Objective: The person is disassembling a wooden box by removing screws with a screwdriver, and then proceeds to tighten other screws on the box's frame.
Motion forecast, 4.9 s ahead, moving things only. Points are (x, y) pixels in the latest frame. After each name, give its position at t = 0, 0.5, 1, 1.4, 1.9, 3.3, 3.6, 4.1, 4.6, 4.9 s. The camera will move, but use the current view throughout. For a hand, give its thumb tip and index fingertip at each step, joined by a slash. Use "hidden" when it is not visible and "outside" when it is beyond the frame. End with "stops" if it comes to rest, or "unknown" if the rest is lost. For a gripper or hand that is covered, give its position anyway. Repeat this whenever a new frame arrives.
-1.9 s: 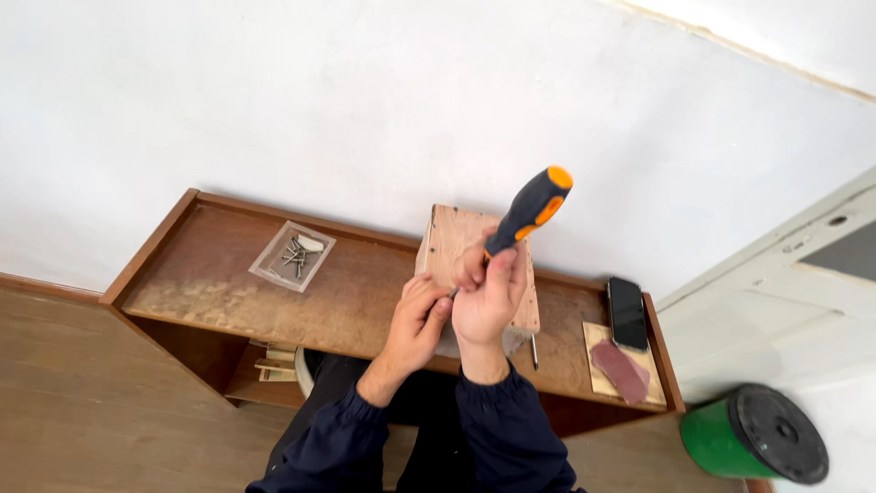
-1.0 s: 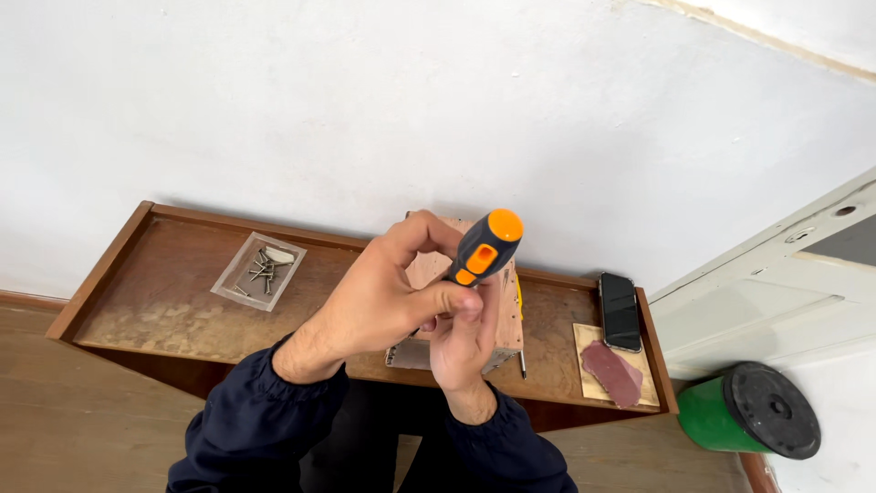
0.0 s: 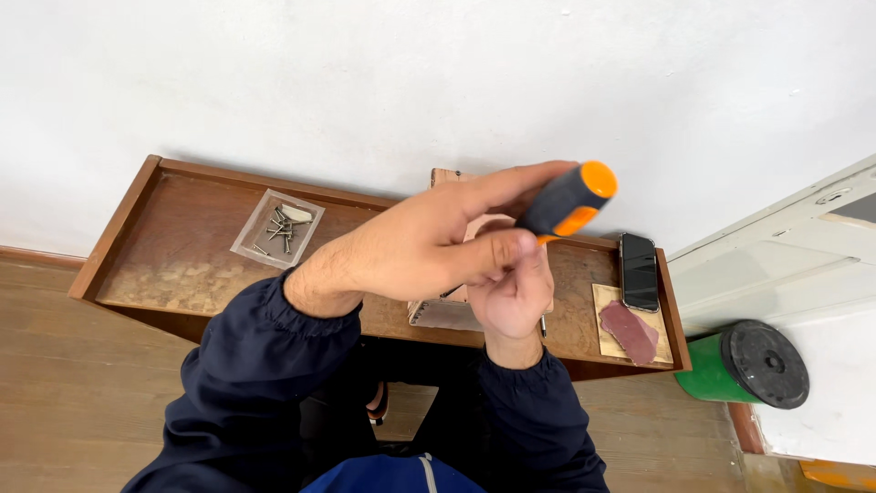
black and orange screwdriver: (539, 223) (534, 235) (553, 226) (608, 224) (564, 217) (479, 186) (481, 180) (489, 183) (460, 172) (469, 183)
small metal screw: hidden hidden hidden hidden (426, 262) (434, 249) (437, 248) (436, 248) stops
left hand: (527, 239)/(572, 165) (542, 267)/(581, 169) (484, 294)/(486, 226) (457, 306)/(447, 295) (308, 223)/(297, 222) (441, 256)/(447, 253) (445, 254)/(445, 252) (445, 255)/(443, 245) (444, 256)/(434, 248) (440, 253)/(441, 252)
right hand: (532, 240)/(497, 250) (529, 238)/(507, 209) (577, 229)/(523, 215) (627, 230)/(586, 220) (604, 227)/(538, 209) (500, 194)/(448, 190) (483, 196)/(464, 179) (512, 187)/(459, 189) (493, 190)/(452, 169) (499, 182)/(434, 182)

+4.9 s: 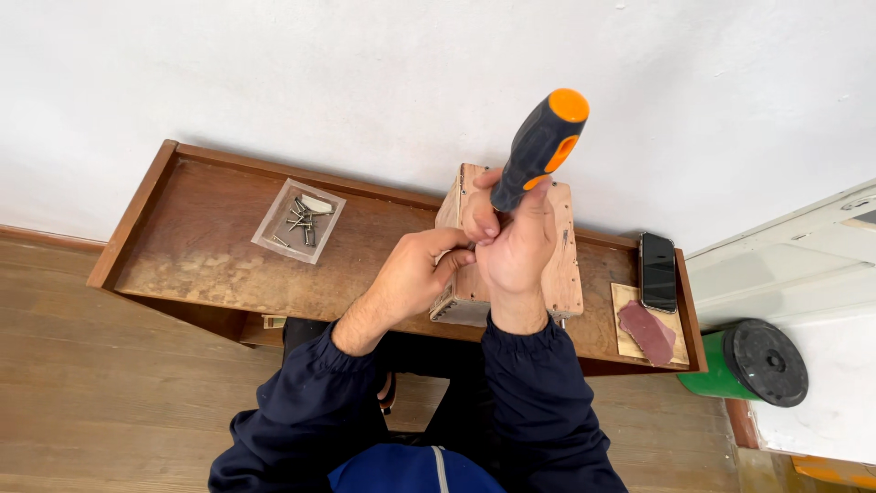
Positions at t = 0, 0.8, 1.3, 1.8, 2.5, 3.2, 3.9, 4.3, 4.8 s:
black and orange screwdriver: (517, 182) (502, 166) (491, 176) (596, 182) (580, 160) (556, 143) (573, 154) (562, 143) (556, 136)
left hand: (477, 251)/(477, 250) (485, 265)/(466, 251) (494, 264)/(472, 246) (482, 272)/(460, 259) (309, 213)/(301, 216) (388, 225)/(386, 223) (410, 225)/(409, 223) (423, 222)/(424, 217) (470, 212)/(478, 209)
right hand: (550, 182)/(480, 179) (492, 190)/(482, 157) (490, 200)/(478, 171) (609, 201)/(570, 162) (594, 173)/(560, 146) (567, 156)/(543, 136) (583, 165)/(566, 143) (561, 154)/(551, 135) (543, 145)/(541, 132)

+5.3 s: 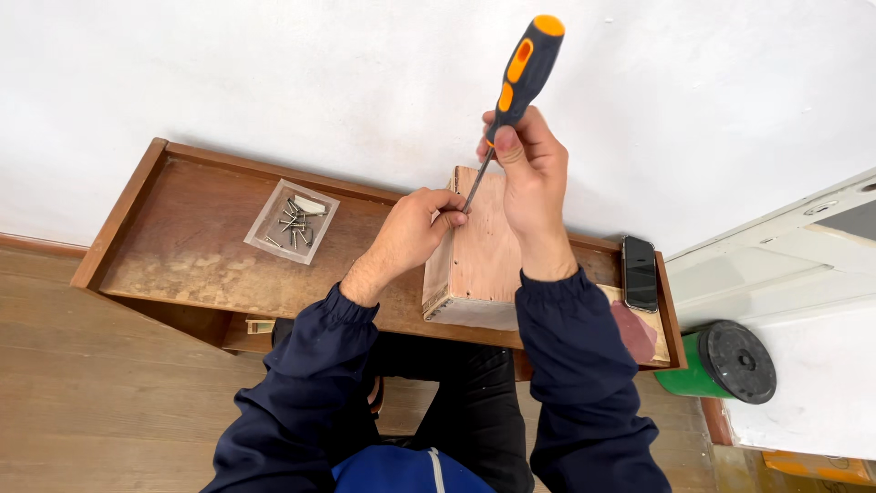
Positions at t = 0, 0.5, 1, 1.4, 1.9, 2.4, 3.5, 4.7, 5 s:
black and orange screwdriver: (505, 118) (515, 114) (526, 123) (524, 130) (537, 118) (540, 125) stops
left hand: (462, 215)/(465, 211) (475, 200)/(483, 199) (481, 202)/(480, 200) (476, 145)/(484, 133) (594, 116)/(573, 49) (604, 112)/(601, 39) (615, 98)/(598, 58) (608, 71)/(611, 55) (646, 72)/(576, 35)
right hand: (504, 122)/(487, 120) (533, 121)/(501, 112) (554, 119)/(503, 107) (550, 124)/(502, 128) (525, 127)/(501, 147) (568, 129)/(509, 143) (563, 124)/(517, 140) (556, 119)/(525, 130) (548, 129)/(515, 143)

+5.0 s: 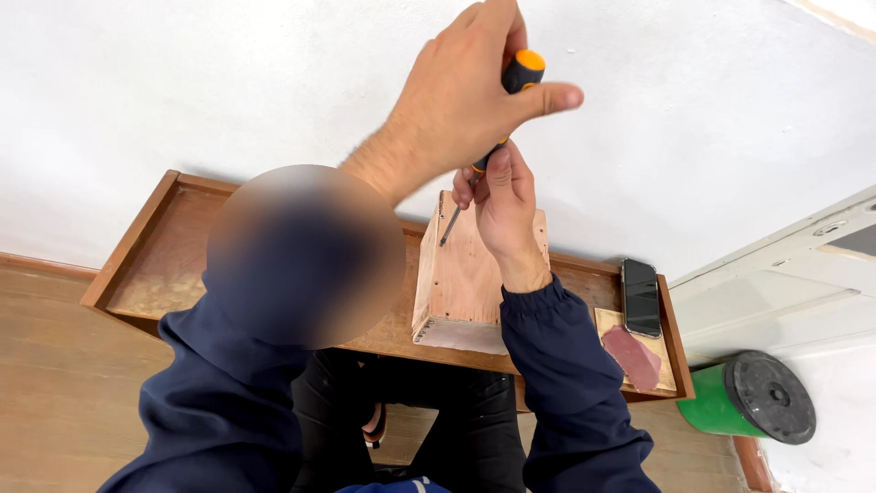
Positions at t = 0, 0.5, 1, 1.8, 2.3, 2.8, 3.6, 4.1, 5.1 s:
black and orange screwdriver: (490, 148) (497, 152) (496, 148) (502, 153) (495, 147) (489, 141) (519, 139) (524, 142) (581, 148)
small metal screw: (442, 244) (442, 244) (442, 244) (442, 244) (442, 244) (442, 244) (444, 238) (444, 239) (429, 221)
left hand: (579, 95)/(509, 64) (547, 109)/(539, 77) (527, 85)/(567, 41) (557, 112)/(566, 80) (554, 110)/(560, 40) (564, 117)/(544, 33) (447, 246)/(450, 230) (445, 247)/(443, 240) (432, 226)/(423, 220)
right hand: (503, 151)/(477, 165) (538, 138)/(482, 145) (514, 144)/(471, 152) (513, 135)/(495, 143) (528, 146)/(497, 129) (491, 151)/(479, 146) (548, 137)/(503, 127) (549, 137)/(515, 115) (613, 143)/(583, 130)

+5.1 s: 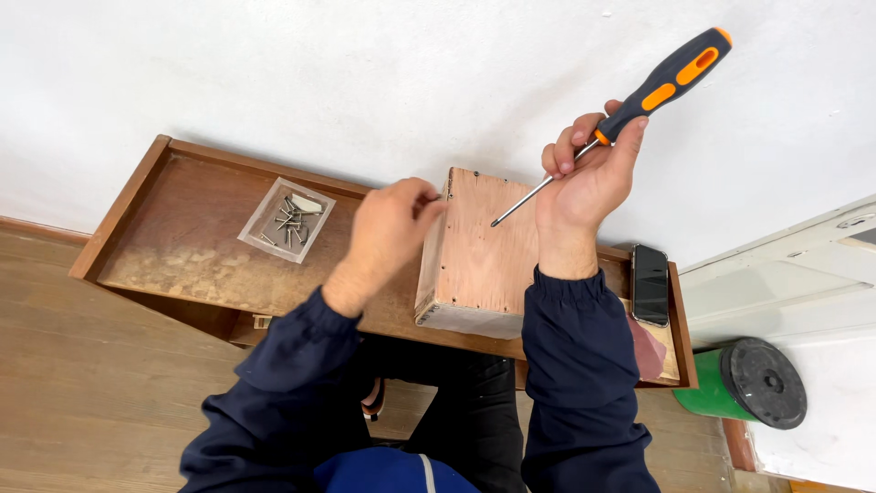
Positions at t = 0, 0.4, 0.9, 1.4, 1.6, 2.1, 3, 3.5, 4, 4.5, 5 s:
black and orange screwdriver: (612, 127) (607, 131) (614, 301) (541, 332) (539, 325) (592, 251) (561, 224) (538, 215) (514, 224) (518, 227) (528, 224)
wooden box: (483, 253) (483, 253) (483, 253) (471, 263) (453, 268) (467, 248) (480, 253) stops
left hand: (441, 205)/(432, 199) (305, 203)/(298, 205) (444, 178)/(434, 165) (418, 200)/(427, 187) (380, 231)/(383, 206) (428, 301)/(406, 263) (471, 288)/(478, 279) (467, 288)/(468, 279) (471, 281)/(478, 276) (471, 265)/(479, 249) (577, 252)/(590, 146)
right hand: (650, 123)/(615, 107) (645, 123)/(609, 109) (647, 291)/(592, 303) (530, 332)/(499, 342) (532, 320)/(512, 331) (584, 235)/(558, 261) (566, 223)/(533, 218) (525, 226)/(538, 200) (545, 221)/(518, 185) (543, 223)/(516, 181) (533, 255)/(545, 214)

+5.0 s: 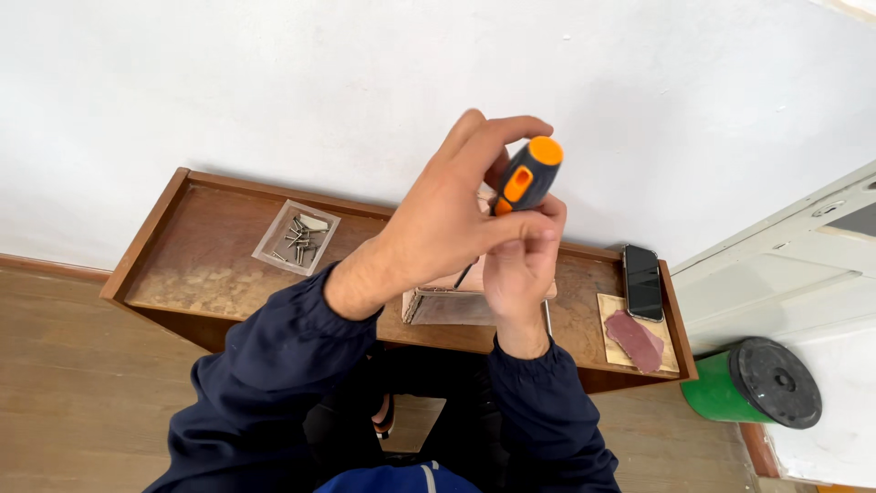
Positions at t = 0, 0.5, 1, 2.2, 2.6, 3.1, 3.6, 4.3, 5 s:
black and orange screwdriver: (506, 208) (509, 199) (508, 200) (561, 220) (609, 229) (583, 247) (506, 324) (512, 280) (589, 218)
wooden box: (476, 255) (476, 255) (476, 255) (476, 255) (476, 255) (476, 255) (477, 250) (434, 255) (435, 243)
small metal screw: (456, 286) (456, 286) (456, 286) (460, 288) (444, 264) hidden hidden hidden hidden
left hand: (547, 224)/(548, 136) (554, 207)/(554, 121) (547, 198)/(553, 109) (461, 297)/(455, 288) (461, 267)/(444, 262) (311, 213)/(307, 216) (436, 197)/(428, 184) (413, 312)/(371, 267) (460, 292)/(464, 268)
right hand: (513, 235)/(524, 204) (509, 227)/(515, 212) (525, 214)/(513, 197) (589, 211)/(559, 193) (637, 222)/(612, 206) (645, 246)/(573, 225) (477, 313)/(470, 317) (490, 272)/(493, 284) (608, 209)/(573, 209)

